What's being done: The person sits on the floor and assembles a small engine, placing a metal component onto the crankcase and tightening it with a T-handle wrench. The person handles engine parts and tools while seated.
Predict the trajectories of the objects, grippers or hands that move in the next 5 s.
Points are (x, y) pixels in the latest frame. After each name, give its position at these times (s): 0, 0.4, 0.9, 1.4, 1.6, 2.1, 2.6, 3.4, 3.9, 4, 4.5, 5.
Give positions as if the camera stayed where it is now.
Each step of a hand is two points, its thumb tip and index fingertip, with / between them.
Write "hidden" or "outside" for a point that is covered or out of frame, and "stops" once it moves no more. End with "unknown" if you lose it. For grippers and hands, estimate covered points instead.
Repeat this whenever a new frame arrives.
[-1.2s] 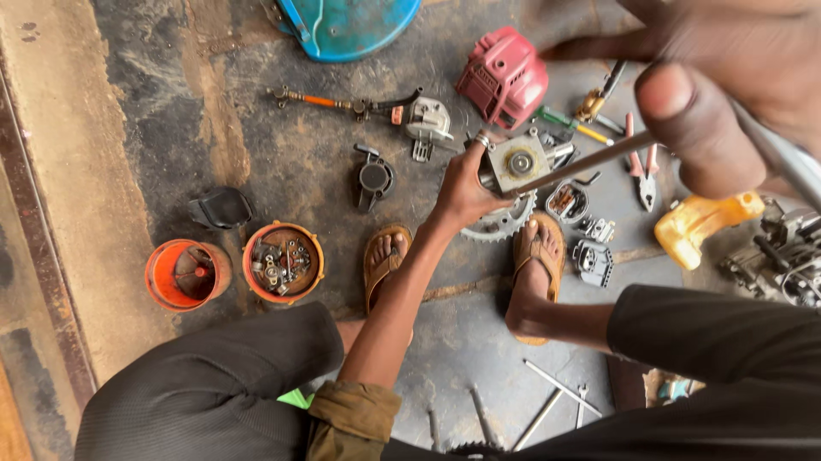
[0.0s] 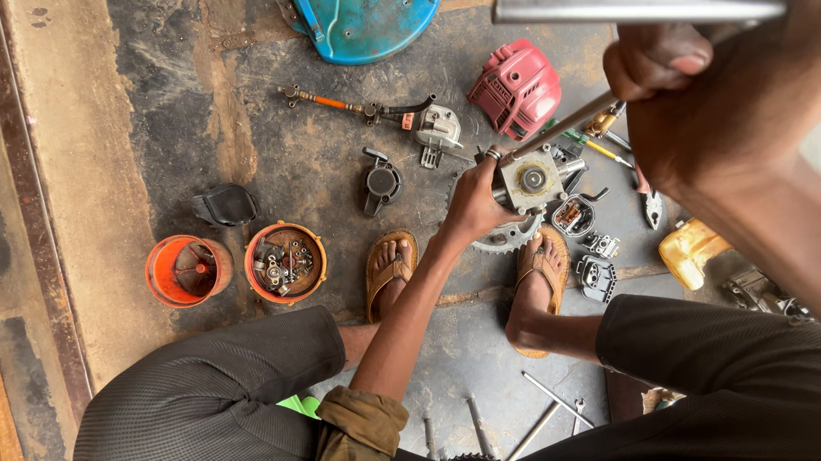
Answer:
metal T-handle wrench: (603, 102) (629, 88) (616, 60) (623, 67) (624, 53) (590, 54) (596, 92) (595, 89) (506, 99) (574, 121) (604, 107) (660, 3)
left hand: (531, 215)/(513, 154) (532, 213)/(510, 155) (534, 203)/(506, 150) (537, 205)/(511, 151) (537, 207)/(505, 148) (533, 204)/(500, 146) (532, 202)/(490, 144) (535, 201)/(508, 146) stops
right hand: (772, 3)/(706, 82) (670, 31)/(663, 66) (587, 88)/(622, 58) (571, 96)/(596, 44) (578, 104)/(597, 47) (562, 125)/(584, 51) outside/(698, 6) (716, 52)/(612, 113) (632, 86)/(609, 96) (639, 82)/(624, 76) (644, 89)/(639, 57) outside

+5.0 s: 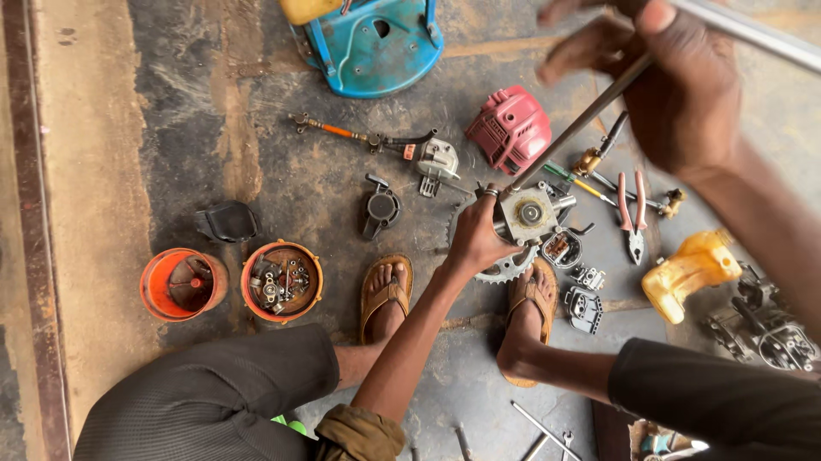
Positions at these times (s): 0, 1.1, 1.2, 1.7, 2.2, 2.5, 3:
metal T-handle wrench: (625, 82) (681, 121) (671, 124) (635, 123) (760, 100) (693, 118) outside
left hand: (524, 246)/(500, 189) (527, 241)/(508, 184) (529, 242)/(506, 184) (525, 239)/(508, 182) (532, 234)/(500, 187) (511, 221)/(484, 182) (509, 217)/(477, 175)
right hand: (606, 69)/(591, 71) outside/(753, 67) outside/(747, 105) (735, 53)/(757, 35) (765, 2)/outside (651, 21)/outside outside

